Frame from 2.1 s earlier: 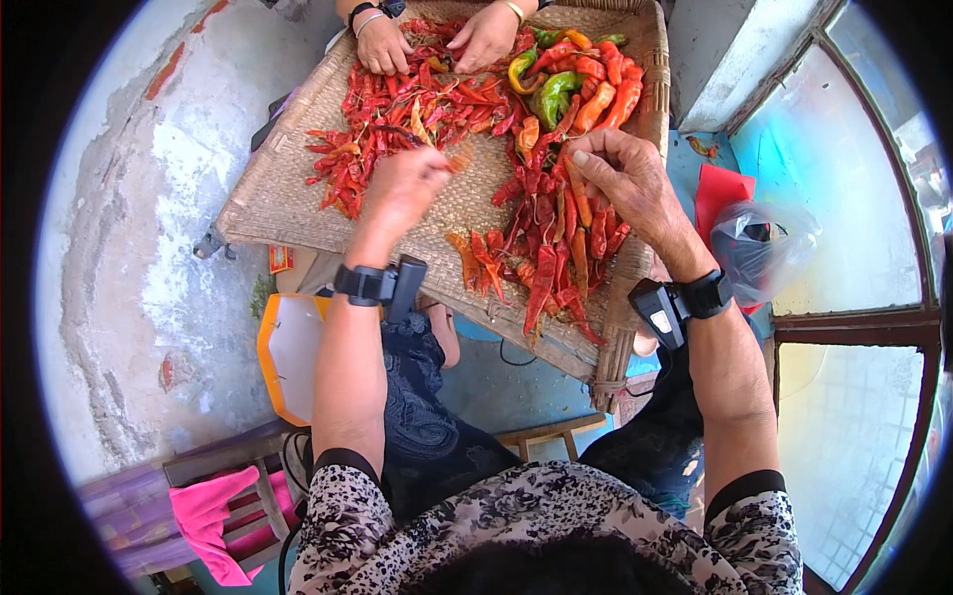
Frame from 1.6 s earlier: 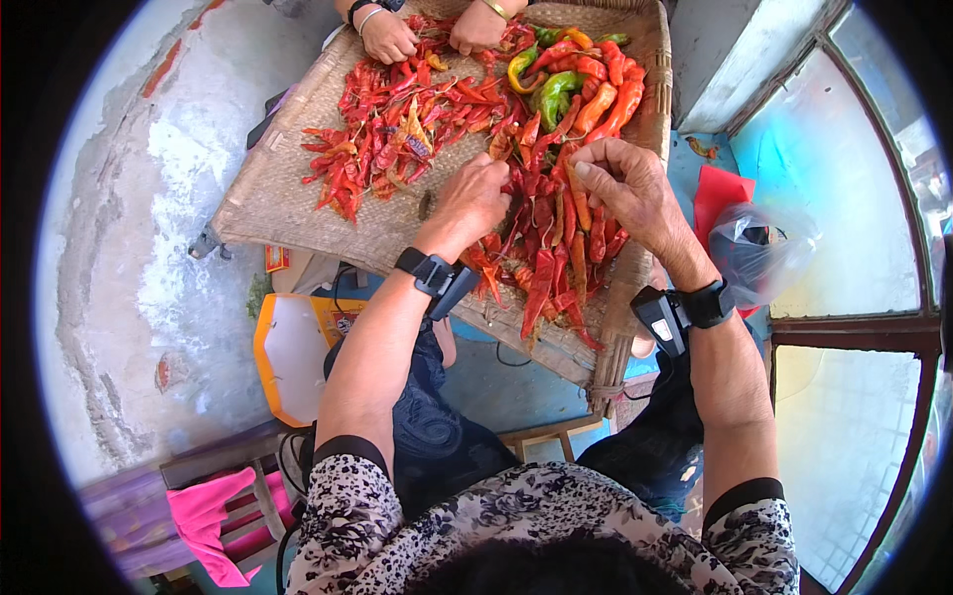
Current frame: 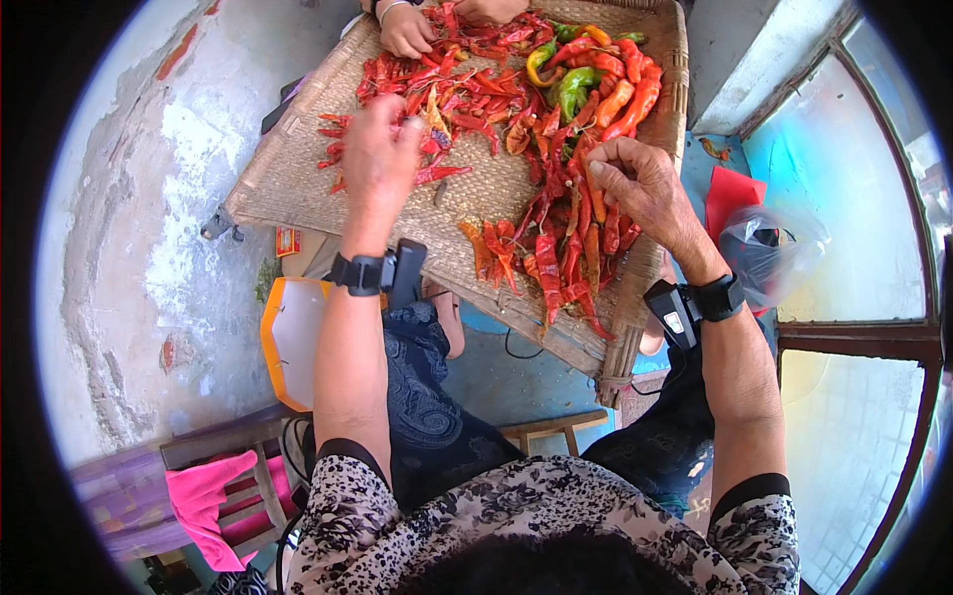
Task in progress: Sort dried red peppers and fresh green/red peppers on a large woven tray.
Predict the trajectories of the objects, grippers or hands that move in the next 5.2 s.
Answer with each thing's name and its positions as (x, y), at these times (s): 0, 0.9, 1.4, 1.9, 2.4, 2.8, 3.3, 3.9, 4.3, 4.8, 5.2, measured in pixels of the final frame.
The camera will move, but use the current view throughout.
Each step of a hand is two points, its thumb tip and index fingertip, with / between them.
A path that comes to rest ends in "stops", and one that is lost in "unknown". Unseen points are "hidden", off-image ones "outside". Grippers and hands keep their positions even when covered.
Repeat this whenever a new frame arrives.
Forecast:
red-orange dried pepper: (497, 250) (497, 250) (497, 250) (497, 250) (497, 250) (497, 250) (502, 218) (453, 131) hidden hidden hidden
slim orange dried pepper: hidden hidden hidden hidden (530, 197) (517, 175) (517, 175) (517, 175) (525, 170) hidden hidden
short red pepper: hidden (551, 154) (457, 110) hidden hidden hidden hidden hidden hidden hidden hidden
left hand: (415, 114)/(400, 105) (522, 167)/(524, 165) (433, 122)/(422, 108) (467, 228)/(481, 212) (492, 189)/(496, 180) (422, 147)/(415, 131) (492, 222)/(488, 223) (453, 167)/(444, 142) (513, 184)/(503, 175) (445, 189)/(449, 170) (457, 231)/(457, 220)
right hand: (595, 168)/(595, 170) (587, 182)/(589, 177) (580, 183)/(580, 171) (574, 187)/(573, 178) (543, 216)/(535, 178) (556, 181)/(554, 164) (564, 179)/(564, 168) (600, 192)/(602, 184) stops

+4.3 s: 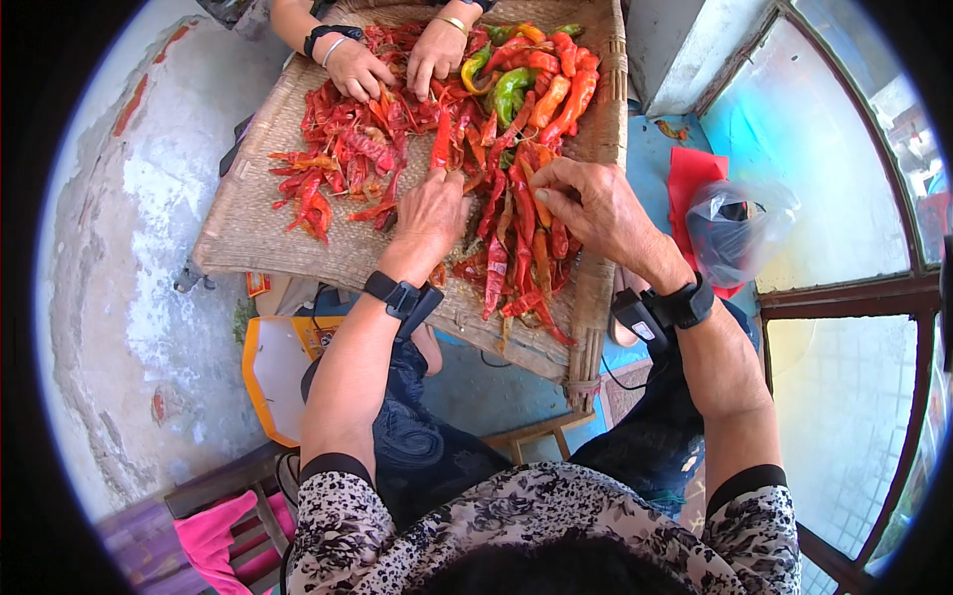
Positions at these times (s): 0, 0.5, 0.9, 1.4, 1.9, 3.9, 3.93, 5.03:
curved orange dried pepper: (438, 274) (438, 274) (417, 257) hidden hidden hidden hidden hidden
left hand: (462, 197)/(451, 189) (395, 213)/(396, 193) (411, 253)/(410, 242) (483, 213)/(472, 211) (443, 177)/(440, 180) (439, 218)/(446, 201) (436, 214)/(443, 197) (397, 148)/(383, 134)
right hand: (543, 195)/(544, 186) (553, 196)/(552, 187) (546, 197)/(545, 186) (523, 193)/(522, 181) (519, 176)/(529, 172) (521, 175)/(534, 171) (523, 175)/(535, 171) (569, 158)/(568, 152)

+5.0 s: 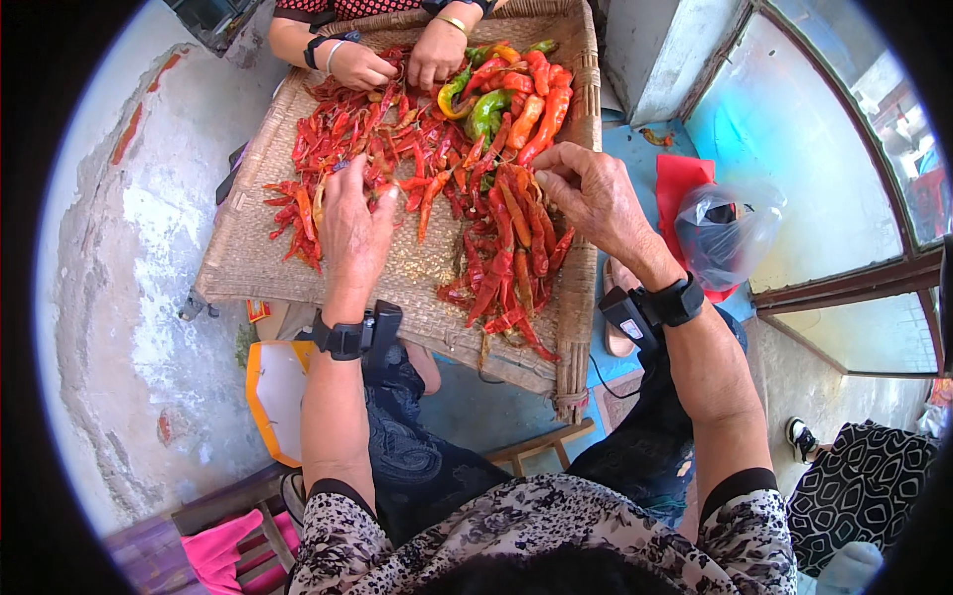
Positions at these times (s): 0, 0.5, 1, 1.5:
plump bright red pepper: hidden (503, 194) (513, 208) (366, 161)
left hand: (381, 176)/(368, 163) (508, 221)/(495, 201) (506, 229)/(502, 209) (378, 194)/(378, 174)
right hand: (545, 177)/(544, 170) (530, 211)/(532, 199) (512, 182)/(516, 191) (519, 183)/(520, 183)

